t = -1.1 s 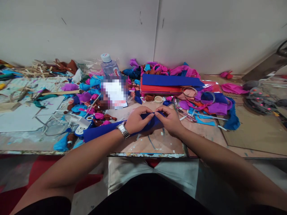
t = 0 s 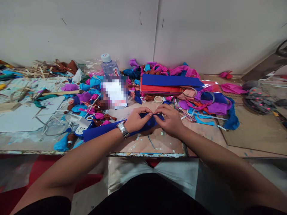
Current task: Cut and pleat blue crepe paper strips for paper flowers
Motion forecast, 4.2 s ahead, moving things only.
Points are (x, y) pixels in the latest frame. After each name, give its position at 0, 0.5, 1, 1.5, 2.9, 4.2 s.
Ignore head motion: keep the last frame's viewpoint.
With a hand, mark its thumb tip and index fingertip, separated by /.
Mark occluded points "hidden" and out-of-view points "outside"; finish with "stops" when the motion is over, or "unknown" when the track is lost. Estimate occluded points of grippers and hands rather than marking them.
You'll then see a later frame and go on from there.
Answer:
left hand: (152, 114)/(152, 116) (153, 114)/(152, 114) (153, 114)/(152, 114) (153, 113)/(153, 114) (145, 114)/(152, 111) (153, 113)/(151, 117)

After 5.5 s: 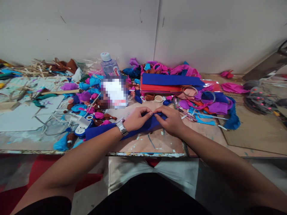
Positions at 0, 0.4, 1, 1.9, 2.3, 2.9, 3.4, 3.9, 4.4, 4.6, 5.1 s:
left hand: (154, 113)/(152, 117) (155, 113)/(152, 116) (154, 112)/(151, 117) (149, 107)/(148, 113) (151, 113)/(151, 112) (152, 114)/(153, 113) (152, 112)/(151, 115) (150, 114)/(151, 115) (153, 112)/(151, 115) stops
right hand: (156, 115)/(154, 114) (157, 115)/(154, 115) (156, 115)/(154, 114) (159, 113)/(157, 112) (158, 111)/(159, 110) (156, 113)/(155, 111) (157, 114)/(154, 112) stops

